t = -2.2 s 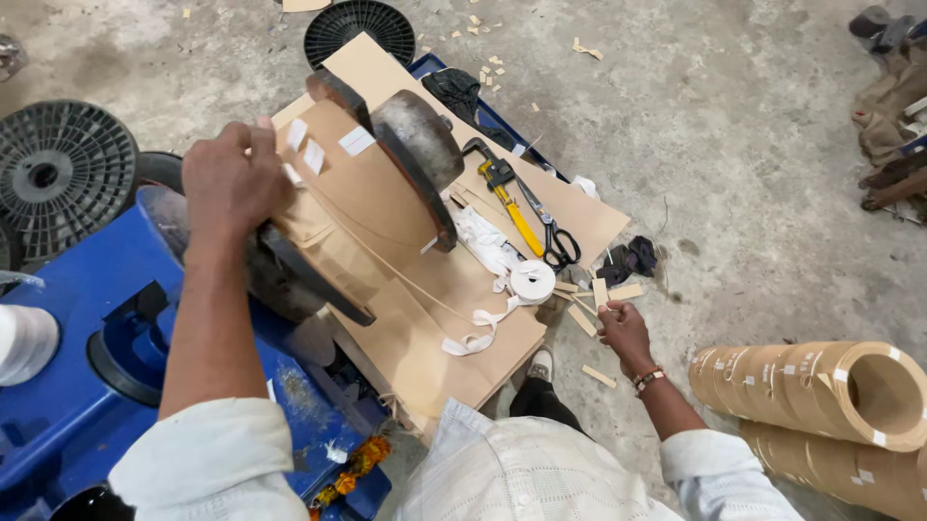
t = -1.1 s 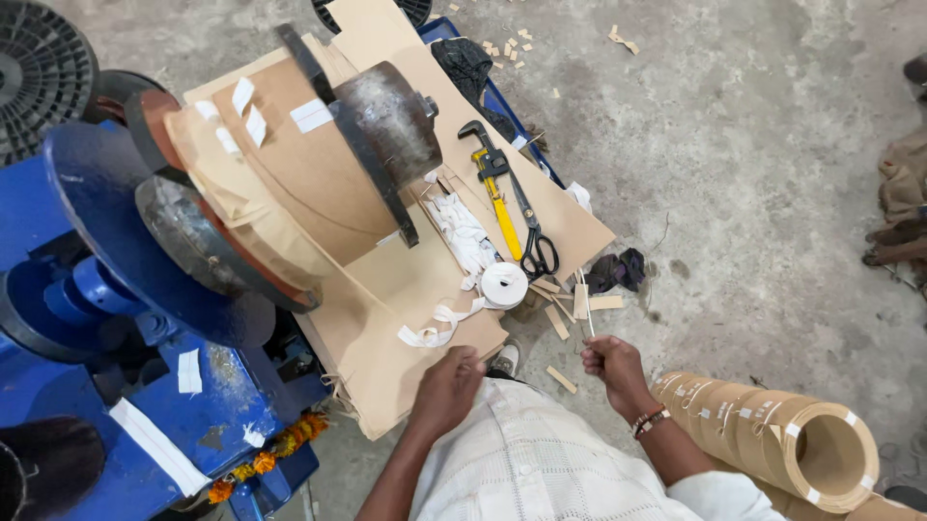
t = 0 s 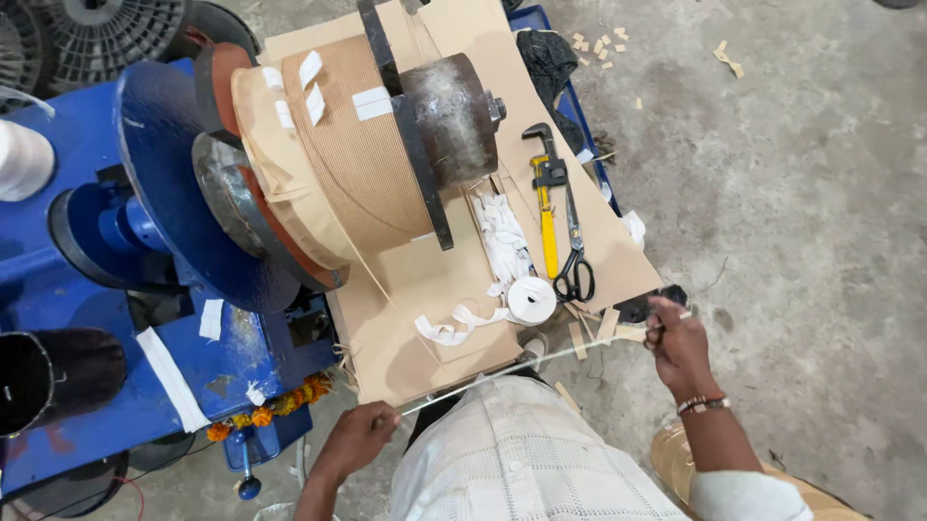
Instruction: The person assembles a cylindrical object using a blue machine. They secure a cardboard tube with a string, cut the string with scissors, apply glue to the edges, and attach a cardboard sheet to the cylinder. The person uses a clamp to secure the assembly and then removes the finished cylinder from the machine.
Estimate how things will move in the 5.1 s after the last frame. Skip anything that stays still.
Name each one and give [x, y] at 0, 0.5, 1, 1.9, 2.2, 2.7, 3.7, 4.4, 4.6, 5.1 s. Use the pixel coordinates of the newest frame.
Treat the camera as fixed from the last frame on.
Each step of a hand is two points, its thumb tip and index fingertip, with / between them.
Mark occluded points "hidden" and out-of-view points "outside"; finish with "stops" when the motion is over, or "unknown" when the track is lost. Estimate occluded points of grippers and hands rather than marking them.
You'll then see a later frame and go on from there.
black-handled scissors: [574, 253] [576, 241] [584, 261] [507, 346] [536, 319] [552, 258] stops
long thin white sleeve: [507, 370] [505, 231] [473, 243] [461, 251] [464, 225] stops
short white sleeve piece: hidden hidden hidden hidden [427, 366] [464, 345] [500, 347] [475, 364] stops
left hand: [397, 417]/[394, 424] [446, 344]/[444, 329] [427, 333]/[437, 324] [439, 339]/[448, 325] [432, 345]/[440, 335] [468, 362]/[465, 354] [467, 319]/[492, 317] [461, 344]/[482, 344] stops
right hand: [657, 295]/[649, 296] [563, 264]/[568, 250] [576, 276]/[589, 249] [537, 380]/[525, 359] [548, 351]/[546, 321] [535, 297]/[535, 286] [548, 376]/[551, 358] [480, 381]/[485, 372] stops

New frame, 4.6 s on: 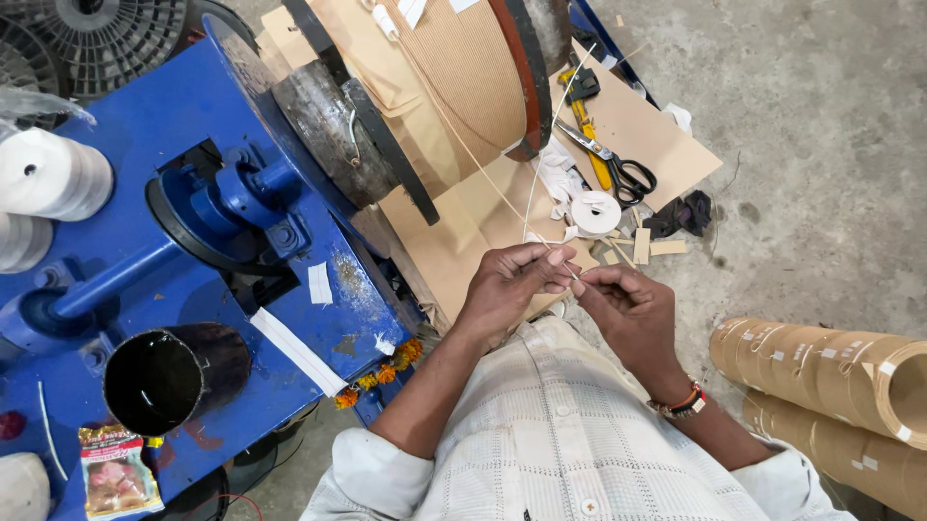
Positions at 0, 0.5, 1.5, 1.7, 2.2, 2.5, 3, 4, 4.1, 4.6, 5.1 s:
short white sleeve piece: [572, 274] [570, 273] [556, 280] [532, 254] [518, 243] [494, 218] [496, 201] [422, 68] [417, 58] [418, 44] [420, 59]
left hand: [558, 255]/[572, 254] [558, 257]/[571, 256] [491, 174]/[514, 184] [486, 178]/[508, 184] [470, 145]/[501, 143] [461, 149]/[491, 143] [549, 272]/[556, 281] [568, 278]/[580, 289] [570, 276]/[582, 290] [577, 279]/[590, 294] [576, 279]/[588, 299]
right hand: [581, 289]/[581, 280] [578, 285]/[577, 279] [527, 242]/[524, 244] [502, 210]/[495, 211] [518, 240]/[508, 249] [489, 208]/[482, 217] [508, 221]/[495, 219] [433, 91]/[434, 90] [428, 76]/[430, 77] [422, 61]/[425, 58] [437, 71]/[435, 83]

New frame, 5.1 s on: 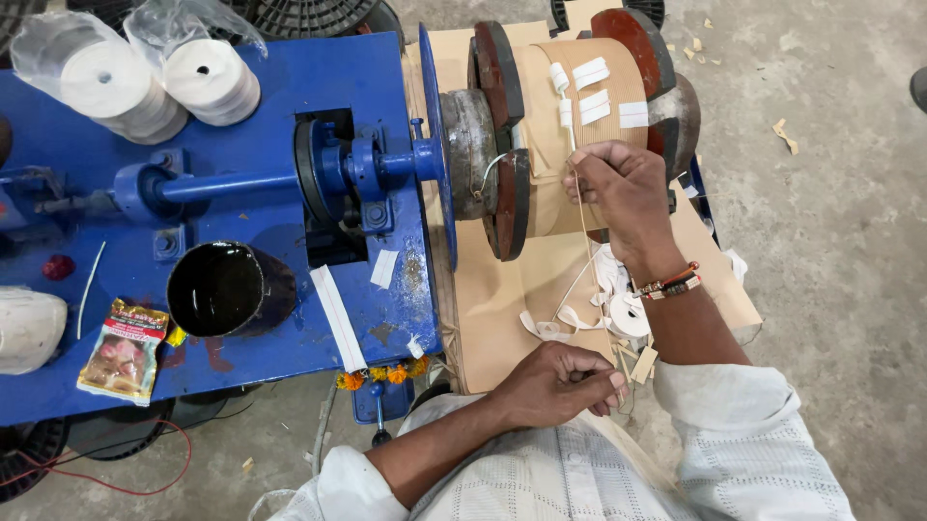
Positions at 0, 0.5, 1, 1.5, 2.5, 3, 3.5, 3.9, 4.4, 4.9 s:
paper-wrapped coil on flanged former: [582, 133] [582, 133] [582, 133] [585, 116] [589, 124] [586, 125] [587, 117] [585, 117] [580, 117] [581, 111]
short white sleeve piece: [572, 142] [573, 146] [568, 136] [552, 158] [570, 136] [576, 146] [573, 142] [567, 147] stops
left hand: [618, 378]/[618, 400] [609, 358]/[616, 387] [568, 185]/[578, 151] [558, 189]/[559, 174] [578, 200]/[579, 185] [584, 209]/[580, 196] [580, 219]/[580, 208] [571, 227]/[576, 213] [569, 225]/[573, 215] [572, 218]/[573, 206]
right hand: [577, 155]/[570, 163] [581, 226]/[570, 202] [586, 213]/[587, 193] [585, 94]/[552, 62] [591, 124]/[641, 104] [583, 134]/[629, 138] [610, 131]/[653, 139] [629, 146]/[590, 117] [626, 134]/[594, 131] [621, 141]/[586, 137]

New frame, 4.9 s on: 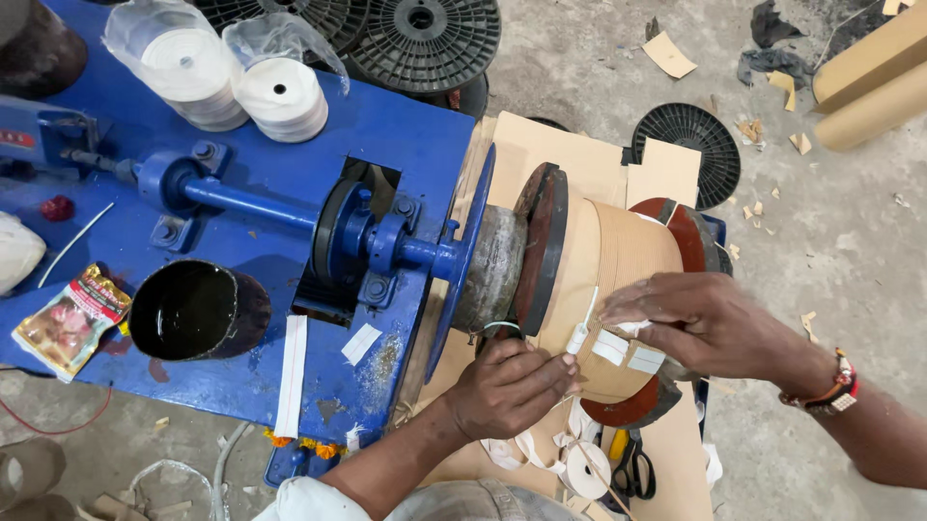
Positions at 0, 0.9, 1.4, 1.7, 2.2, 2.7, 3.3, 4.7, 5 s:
paper-wrapped coil on flanged former: [616, 297] [615, 298] [628, 302] [630, 304] [629, 301] [627, 299] [627, 298] [616, 319] [617, 317]
short white sleeve piece: [588, 311] [585, 306] [589, 312] [588, 313] [587, 314] [582, 319] [583, 315] [587, 365] [593, 358]
left hand: [567, 385]/[573, 375] [584, 374]/[588, 352] [587, 386]/[585, 372] [586, 386]/[585, 372] [592, 385]/[583, 371] [594, 388]/[584, 374] [595, 391]/[587, 374] [593, 410]/[594, 400] [596, 364]/[583, 373]
right hand: [645, 334]/[612, 313] [645, 275]/[641, 283] [607, 344]/[663, 341] [610, 344]/[662, 314] [610, 332]/[661, 336] [636, 333]/[663, 367] [662, 354]/[632, 324] [715, 411]/[718, 398] [643, 416]/[640, 414]

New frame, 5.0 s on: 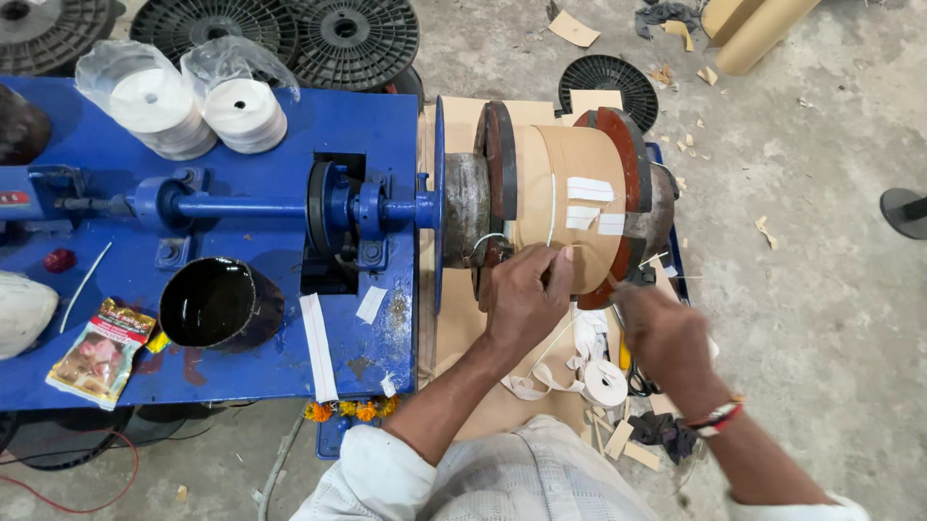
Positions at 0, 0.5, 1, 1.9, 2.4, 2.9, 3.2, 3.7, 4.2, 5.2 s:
paper-wrapped coil on flanged former: [572, 207] [568, 207] [568, 207] [553, 207] [563, 205] [548, 209] [556, 207] stops
black-handled scissors: [639, 376] [639, 376] [639, 376] [638, 348] [629, 342] [700, 362] [610, 353] [555, 303] [550, 280] [555, 349]
short white sleeve piece: [552, 211] [553, 213] [555, 213] [583, 228] stops
left hand: [566, 250]/[560, 264] [557, 251]/[568, 264] [552, 257]/[559, 254] [524, 266]/[529, 249] [545, 220]/[557, 203] [543, 221]/[565, 199] [522, 194]/[535, 191] [522, 202]/[533, 201] [520, 201]/[524, 198] [543, 229]/[531, 233]
right hand: [621, 295]/[619, 295] [593, 277]/[589, 264] [543, 303]/[553, 265] [650, 371]/[655, 353] [627, 377]/[643, 346] [700, 407]/[681, 366] [638, 425]/[586, 367] [600, 349]/[533, 314] [573, 319]/[529, 295] [580, 418]/[541, 359]

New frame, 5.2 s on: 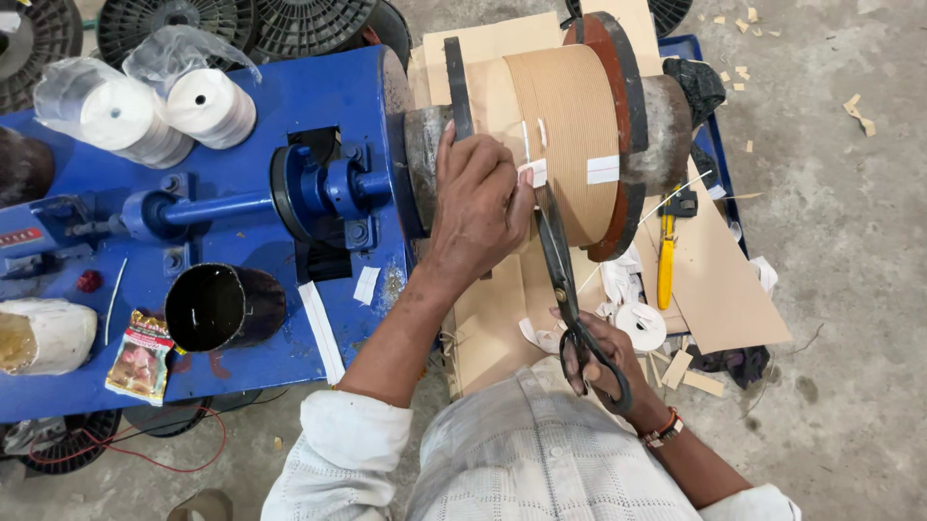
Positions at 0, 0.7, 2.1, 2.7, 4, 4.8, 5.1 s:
black-handled scissors: [568, 301] [561, 278] [611, 288] [604, 290] [549, 259] [620, 347] [672, 286]
left hand: [526, 177]/[514, 183] [528, 200]/[510, 203] [496, 175]/[463, 117] [535, 125]/[515, 125] [526, 150]/[518, 147] [496, 268]/[469, 249] [445, 263]/[423, 238]
right hand: [593, 375]/[556, 311] [570, 348]/[553, 294] [615, 361]/[596, 302] [601, 354]/[589, 300] [573, 327]/[533, 270] [630, 399]/[635, 345] [656, 316]/[659, 294]

